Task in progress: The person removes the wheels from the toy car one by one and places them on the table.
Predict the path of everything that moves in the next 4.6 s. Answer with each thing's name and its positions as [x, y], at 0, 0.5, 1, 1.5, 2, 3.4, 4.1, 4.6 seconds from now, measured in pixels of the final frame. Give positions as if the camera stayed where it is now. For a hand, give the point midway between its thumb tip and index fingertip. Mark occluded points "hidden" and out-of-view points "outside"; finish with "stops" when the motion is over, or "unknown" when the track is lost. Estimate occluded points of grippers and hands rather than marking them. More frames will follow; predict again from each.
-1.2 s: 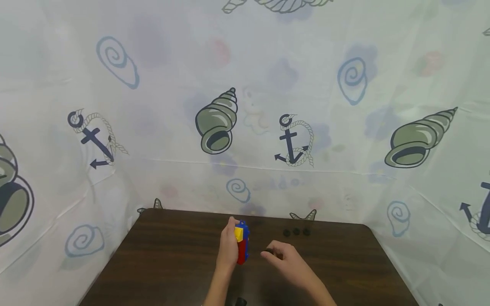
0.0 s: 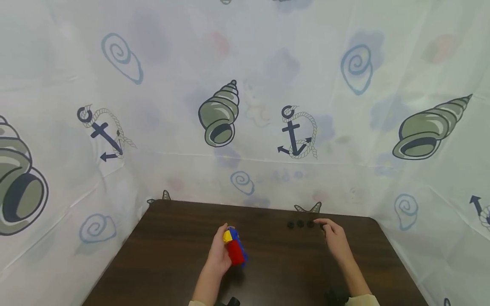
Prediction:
red, yellow and blue toy block car: [235, 247] [232, 263] [234, 265] [240, 258] [245, 242] [251, 221] [255, 221] [256, 223]
left hand: [226, 226] [226, 238] [231, 239] [228, 236] [232, 226] [240, 221] [243, 222] [244, 225]

